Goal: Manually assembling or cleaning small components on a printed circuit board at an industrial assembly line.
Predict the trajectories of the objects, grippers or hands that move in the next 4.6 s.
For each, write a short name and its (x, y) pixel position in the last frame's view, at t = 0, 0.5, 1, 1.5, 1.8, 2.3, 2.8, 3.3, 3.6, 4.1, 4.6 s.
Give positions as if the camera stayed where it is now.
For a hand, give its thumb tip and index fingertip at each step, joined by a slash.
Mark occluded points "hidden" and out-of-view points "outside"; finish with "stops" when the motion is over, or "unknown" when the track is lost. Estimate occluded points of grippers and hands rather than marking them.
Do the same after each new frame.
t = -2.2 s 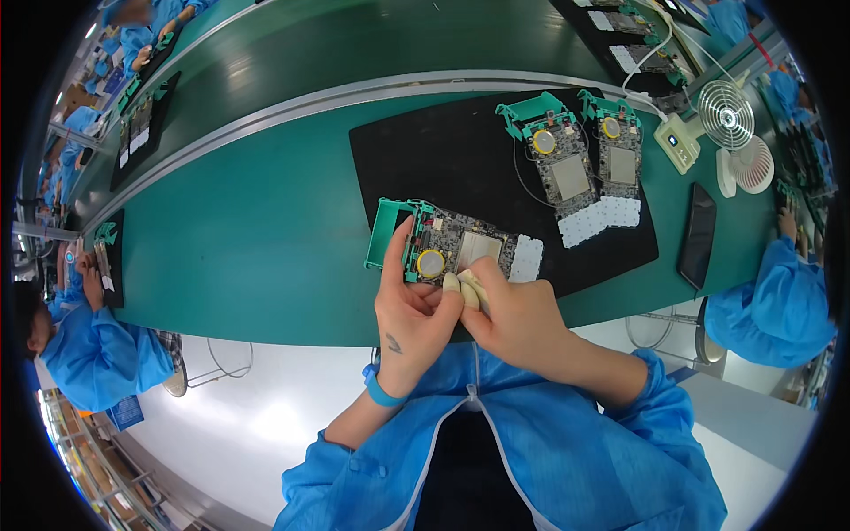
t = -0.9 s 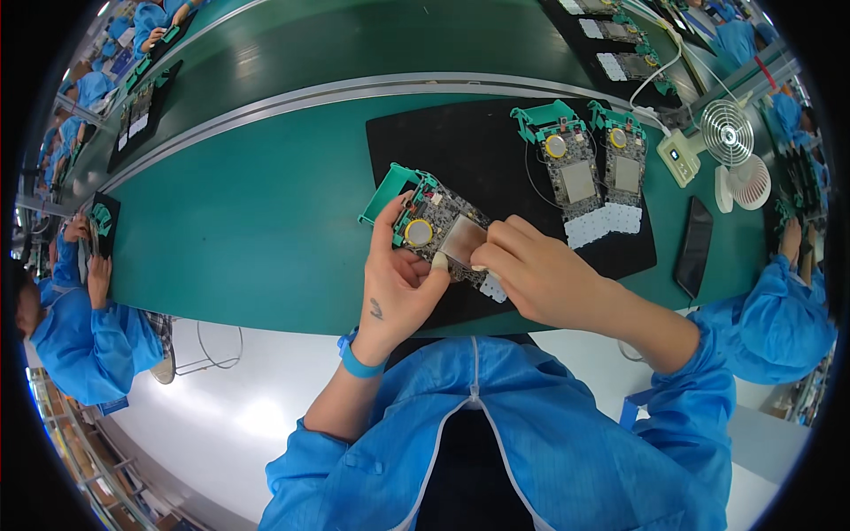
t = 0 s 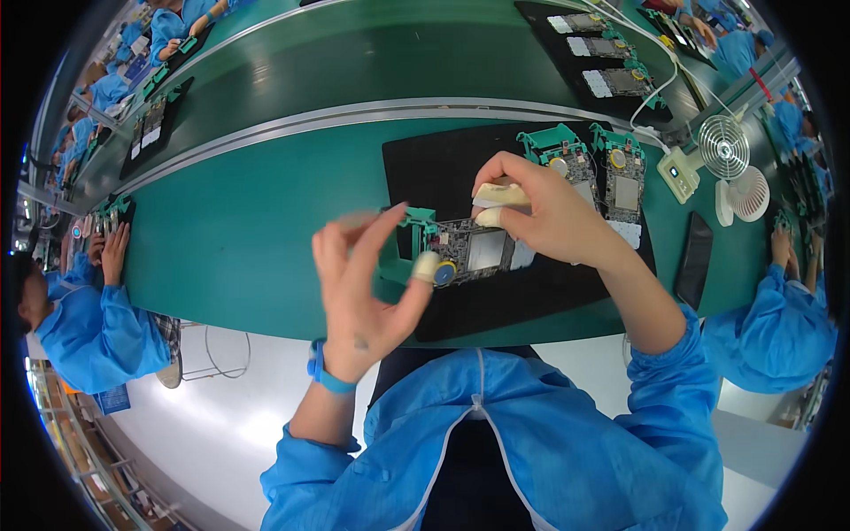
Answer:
circuit board with green bracket: (467, 248) (459, 234) (452, 241) (445, 244) (484, 227) (466, 241) (477, 229) (502, 216) (533, 207) (606, 187) (606, 187)
circuit board with green bracket: (568, 174) (568, 174) (568, 174) (568, 174) (568, 174) (568, 174) (568, 174) (584, 187) (562, 188) (501, 222) (519, 225)
small cream-wrapped pry tool: (501, 195) (471, 208) (462, 215) (470, 218) (457, 225) (490, 241) (592, 199) (613, 188) (598, 180) (564, 216) (539, 263)
left hand: (410, 266)/(400, 219) (426, 235)/(432, 196) (435, 229)/(440, 204) (436, 227)/(443, 207) (437, 226)/(444, 206) (444, 248)/(443, 210) (445, 257)/(409, 211) (486, 231)/(462, 178) (543, 213)/(531, 165) (505, 278)/(499, 252) (505, 272)/(497, 268)
right hand: (493, 216)/(483, 196) (475, 222)/(465, 200) (465, 231)/(460, 207) (458, 238)/(465, 211) (445, 242)/(459, 222) (486, 254)/(488, 230) (595, 206)/(598, 182) (602, 196)/(602, 181) (598, 190)/(596, 170) (554, 222)/(550, 200) (528, 277)/(539, 254)

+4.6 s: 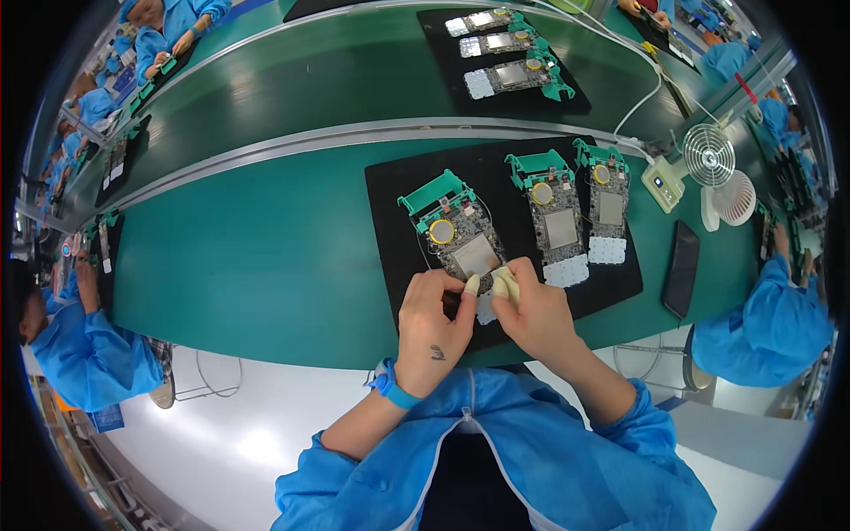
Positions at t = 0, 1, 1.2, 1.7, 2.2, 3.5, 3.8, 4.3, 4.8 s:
circuit board with green bracket: (465, 247) (470, 248) (468, 232) (466, 231) (475, 248) (468, 237) (485, 241) (472, 266) (469, 276)
small cream-wrapped pry tool: (506, 281) (514, 245) (488, 237) (467, 224) (484, 220) (479, 280) (497, 253) (488, 275) (476, 316)
left hand: (470, 292)/(461, 288) (425, 249)/(431, 210) (447, 251)/(442, 208) (450, 256)/(444, 206) (450, 248)/(446, 215) (436, 247)/(446, 212) (450, 259)/(463, 216) (437, 305)/(430, 263) (445, 312)/(431, 270)
right hand: (495, 295)/(505, 273) (505, 258)/(500, 236) (481, 251)/(481, 226) (470, 235)/(465, 214) (477, 236)/(469, 224) (483, 284)/(464, 267) (496, 265)/(486, 246) (474, 291)/(468, 274) (476, 323)/(469, 307)

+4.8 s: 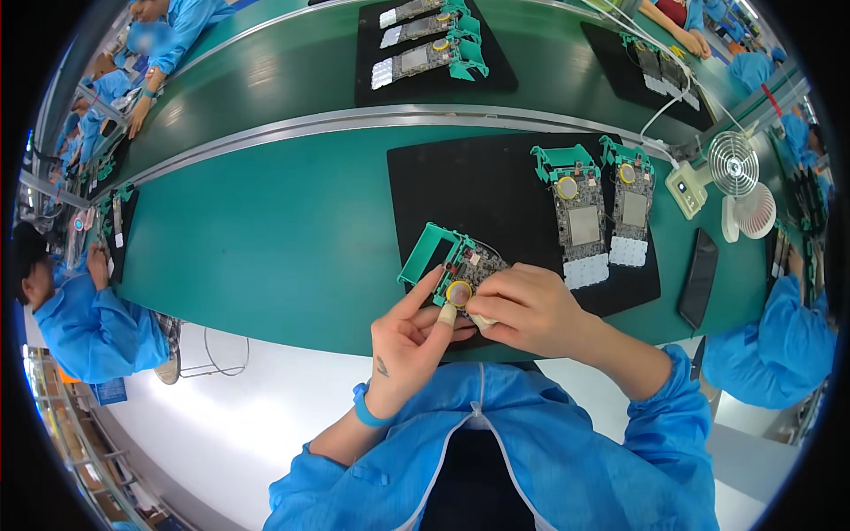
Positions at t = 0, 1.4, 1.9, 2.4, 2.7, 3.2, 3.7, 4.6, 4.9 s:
small cream-wrapped pry tool: (483, 319) (497, 310) (489, 310) (486, 308) (479, 306) (494, 298) (506, 320) (501, 308) (500, 302)
left hand: (450, 311)/(439, 265) (459, 309)/(441, 258) (458, 309)/(439, 256) (458, 312)/(439, 259) (457, 311)/(438, 257) (456, 311)/(437, 257) (467, 305)/(442, 247) (469, 305)/(443, 239) (476, 304)/(446, 234)
right hand: (483, 326)/(476, 308) (489, 322)/(491, 293) (477, 328)/(485, 299) (472, 324)/(482, 301) (465, 321)/(478, 302) (481, 318)/(484, 289) (505, 326)/(502, 305) (490, 324)/(497, 300) (490, 322)/(497, 296)

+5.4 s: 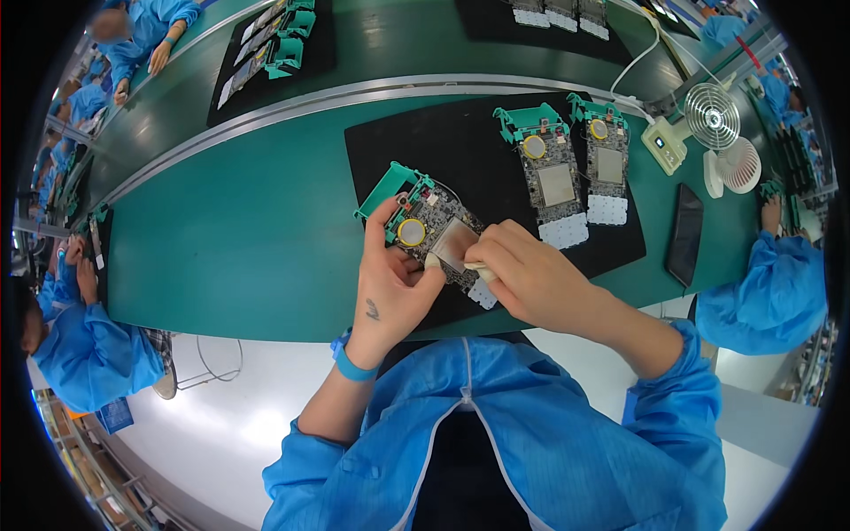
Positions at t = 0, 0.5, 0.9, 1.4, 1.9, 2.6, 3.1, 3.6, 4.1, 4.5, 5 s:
circuit board with green bracket: (438, 234) (439, 231) (450, 233) (452, 240) (446, 246) (443, 234) (444, 237) (457, 216) (510, 177) (509, 168) (554, 157)
circuit board with green bracket: (607, 157) (607, 157) (607, 157) (607, 157) (607, 157) (607, 157) (607, 157) (607, 157) (625, 163) (591, 147) (602, 125)
small cream-wrapped pry tool: (477, 267) (495, 231) (510, 203) (483, 212) (464, 224) (465, 228) (461, 227) (547, 182) (647, 175) (616, 156) (625, 129)
left hand: (435, 262)/(398, 197) (434, 265)/(402, 193) (416, 268)/(382, 198) (423, 243)/(432, 208) (429, 229)/(434, 206) (429, 229)/(435, 210) (429, 235)/(434, 214) (404, 232)/(368, 181) (483, 186)/(456, 137) (479, 179)/(454, 132) (516, 167)/(492, 122)
right hand: (494, 278)/(472, 259) (474, 293)/(469, 282) (501, 218)/(494, 198) (473, 227)/(465, 205) (467, 233)/(460, 215) (448, 246)/(460, 215) (447, 241)/(462, 216) (550, 192)/(553, 171) (643, 168)/(633, 151) (607, 157)/(604, 140) (615, 134)/(619, 126)

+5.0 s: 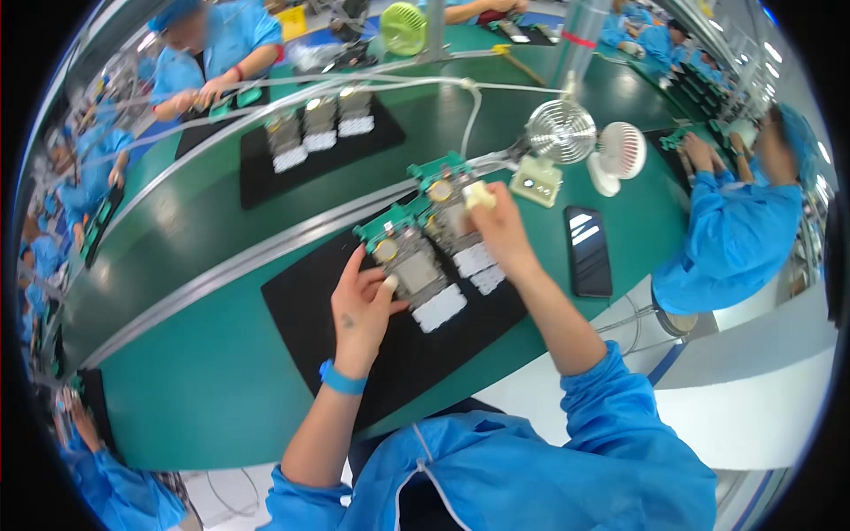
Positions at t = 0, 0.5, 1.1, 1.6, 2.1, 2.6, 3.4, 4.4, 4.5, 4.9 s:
circuit board with green bracket: (454, 206) (341, 324) (340, 322) (342, 320) (349, 318) stops
small cream-wrapped pry tool: (478, 196) (434, 263) (375, 350) (375, 346) (435, 318) (494, 329) (744, 351) (727, 342) (728, 339) (716, 333)
left hand: (389, 282)/(361, 249) (339, 349)/(285, 321) (364, 353)/(358, 353) (364, 351)/(359, 349) (373, 345)/(366, 343) (367, 344)/(363, 348) stops
right hand: (469, 206)/(472, 196) (367, 337)/(365, 315) (382, 360)/(377, 339) (384, 357)/(380, 335) (429, 335)/(421, 316) unknown

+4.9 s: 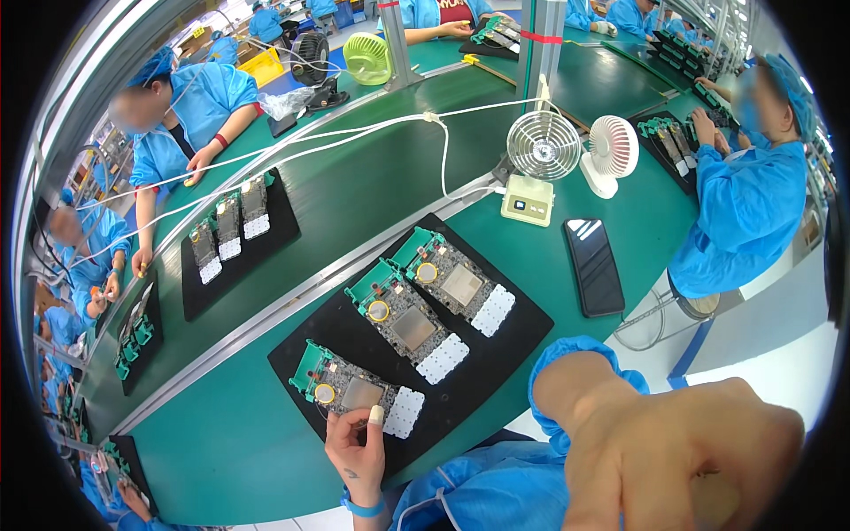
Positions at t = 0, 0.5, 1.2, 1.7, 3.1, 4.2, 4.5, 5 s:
circuit board with green bracket: (355, 392) (353, 393) (356, 391) (370, 387) (372, 391) (390, 395) stops
small cream-wrapped pry tool: (716, 496) (713, 499) (526, 407) (450, 357) (397, 375) (374, 369) (376, 366) (385, 362)
left hand: (373, 413)/(371, 417) (372, 413)/(370, 417) (375, 414)/(370, 414) (395, 415)/(388, 411) (347, 405)/(333, 378) (360, 405)/(338, 380) (362, 402)/(344, 379) (361, 396)/(347, 376)
right hand: (744, 505)/(745, 494) (736, 505)/(736, 491) (749, 490)/(743, 481) (445, 369)/(436, 349) (398, 389)/(392, 375) (376, 382)/(363, 376) (372, 383)/(361, 380) (380, 382)/(366, 376)

